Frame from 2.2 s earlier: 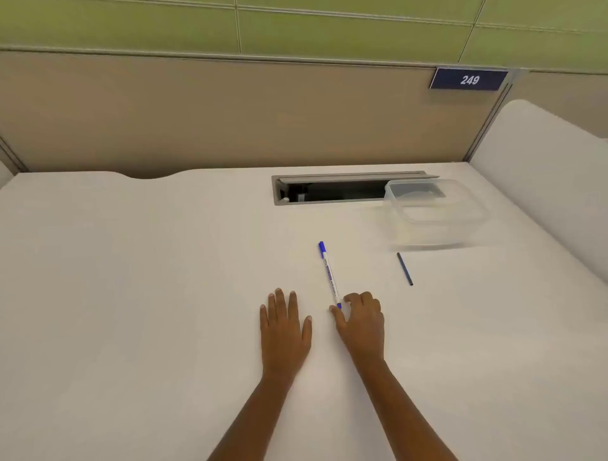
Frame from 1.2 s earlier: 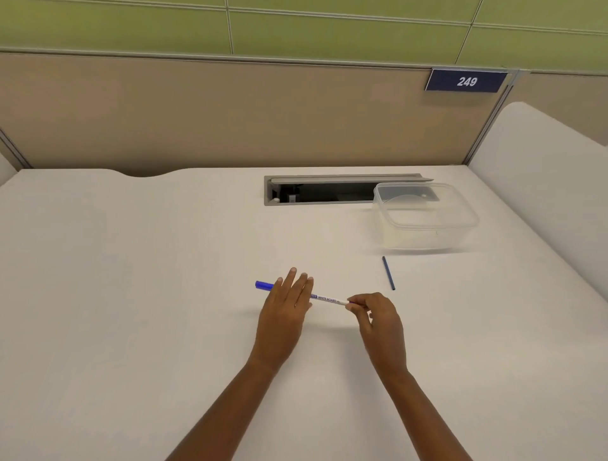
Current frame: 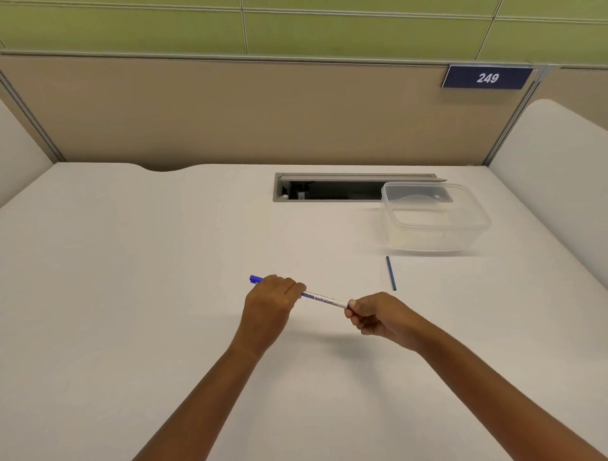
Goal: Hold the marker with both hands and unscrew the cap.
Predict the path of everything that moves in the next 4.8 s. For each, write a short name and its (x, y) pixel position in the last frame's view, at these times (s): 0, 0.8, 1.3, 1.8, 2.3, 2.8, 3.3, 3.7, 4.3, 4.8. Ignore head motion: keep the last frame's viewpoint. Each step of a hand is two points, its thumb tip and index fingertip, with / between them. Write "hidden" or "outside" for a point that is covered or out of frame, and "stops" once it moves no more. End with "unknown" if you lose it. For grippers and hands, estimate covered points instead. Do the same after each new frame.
white marker with blue top: (304, 294) (303, 303) (295, 301) (299, 303) (295, 302) (302, 303) (299, 291) (293, 294) (294, 292) (289, 291)
left hand: (283, 301)/(297, 295) (278, 313)/(294, 305) (276, 313)/(289, 305) (276, 314)/(293, 306) (275, 313)/(289, 305) (278, 308)/(294, 302) (283, 290)/(279, 279) (292, 287)/(298, 280) (291, 283)/(297, 283) (285, 283)/(290, 282)
right hand: (348, 305)/(344, 319) (345, 315)/(346, 334) (339, 313)/(340, 316) (342, 310)/(351, 324) (337, 313)/(343, 318) (343, 313)/(353, 328) (343, 296)/(345, 320) (345, 299)/(336, 320) (341, 301)/(347, 329) (330, 310)/(333, 319)

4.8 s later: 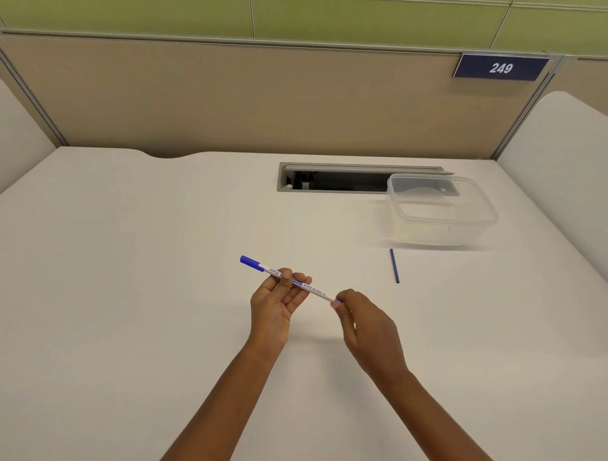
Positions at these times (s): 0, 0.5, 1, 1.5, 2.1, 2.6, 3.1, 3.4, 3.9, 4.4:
right hand: (333, 300)/(335, 310) (342, 298)/(345, 314) (337, 309)/(341, 316) (345, 294)/(357, 322) (344, 312)/(348, 315) (343, 303)/(363, 317) (339, 309)/(346, 314) (347, 290)/(352, 321) (343, 289)/(338, 312) (342, 303)/(340, 322)

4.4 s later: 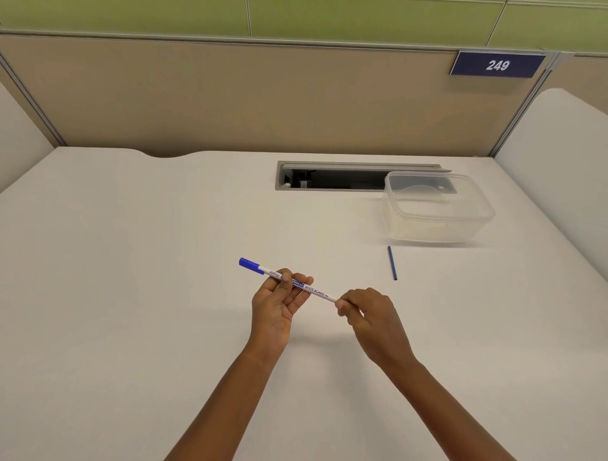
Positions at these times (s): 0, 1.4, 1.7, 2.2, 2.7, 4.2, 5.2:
right hand: (339, 300)/(338, 319) (344, 288)/(349, 318) (331, 303)/(334, 303) (346, 295)/(349, 318) (340, 303)/(340, 307) (353, 283)/(343, 316) (343, 303)/(343, 313)

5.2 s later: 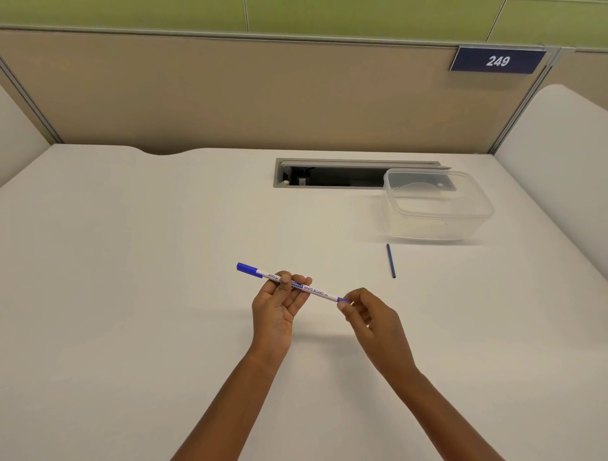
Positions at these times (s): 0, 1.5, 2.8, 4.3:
white marker with blue top: (291, 283) (293, 283) (291, 283) (269, 284)
small blue end cap: (344, 300) (348, 301) (346, 304) (358, 284)
left hand: (287, 276)/(293, 276) (290, 274)/(296, 276) (287, 275)/(292, 274) (269, 277)/(273, 275)
right hand: (341, 301)/(341, 312) (345, 294)/(350, 317) (340, 303)/(340, 316) (368, 284)/(357, 297)

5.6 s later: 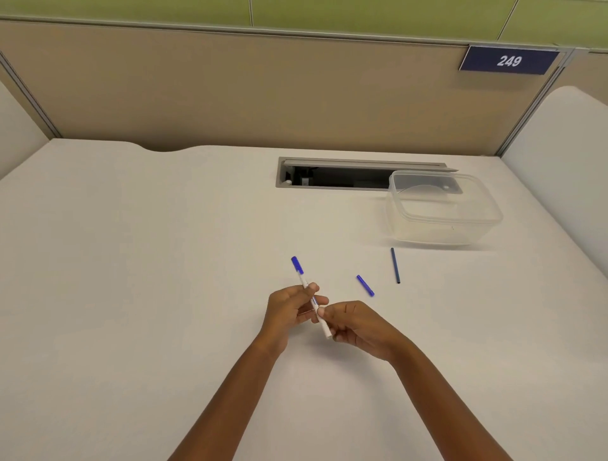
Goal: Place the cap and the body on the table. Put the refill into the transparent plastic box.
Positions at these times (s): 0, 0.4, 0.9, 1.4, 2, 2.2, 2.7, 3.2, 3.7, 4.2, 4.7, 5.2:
white marker with blue top: (312, 297) (353, 263) (331, 275) (353, 251) (338, 254) (339, 268) (339, 267) (346, 283) stops
thin dark blue refill: hidden hidden hidden (317, 285) (329, 311) (329, 311) (329, 311) (325, 299) (418, 210) (425, 196) (422, 214) (433, 216)
left hand: (315, 285)/(322, 291) (287, 289)/(287, 267) (288, 286)/(284, 262) (287, 286)/(284, 263) (287, 286)/(284, 264) (287, 288)/(284, 266) (286, 287)/(283, 265) (287, 286)/(284, 263) (307, 276)/(298, 253) (318, 274)/(306, 269) (319, 271)/(306, 263) (319, 271)/(306, 263)
right hand: (315, 310)/(312, 323) (334, 281)/(331, 279) (320, 280)/(320, 280) (333, 258)/(331, 260) (334, 273)/(339, 268) (337, 287)/(344, 286) (332, 286)/(338, 275) (334, 294)/(330, 297) (424, 208)/(421, 206) (438, 191)/(432, 190) (426, 212)/(427, 205) (445, 177)/(435, 181)

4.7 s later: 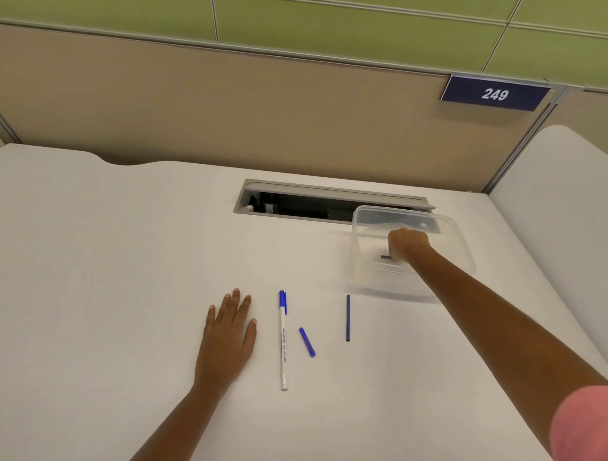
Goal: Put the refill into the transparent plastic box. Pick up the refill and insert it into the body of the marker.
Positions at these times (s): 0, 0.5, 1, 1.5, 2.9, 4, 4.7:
white marker with blue top: (283, 339) (283, 339) (283, 339) (281, 335) (224, 321) (223, 324) (212, 314)
thin dark blue refill: (348, 317) (348, 317) (348, 317) (348, 317) (324, 314) (289, 304) hidden
left hand: (251, 321)/(245, 307) (250, 322)/(246, 307) (247, 341)/(245, 315) (246, 342)/(248, 313) (236, 317)/(243, 318) (232, 317)/(239, 318) (218, 304)/(226, 305)
right hand: (393, 254)/(396, 245) (407, 220)/(397, 223) (281, 335)/(288, 327) (282, 362)/(282, 345) (325, 331)/(324, 341) (267, 311)/(262, 308) (301, 319)/(291, 310)

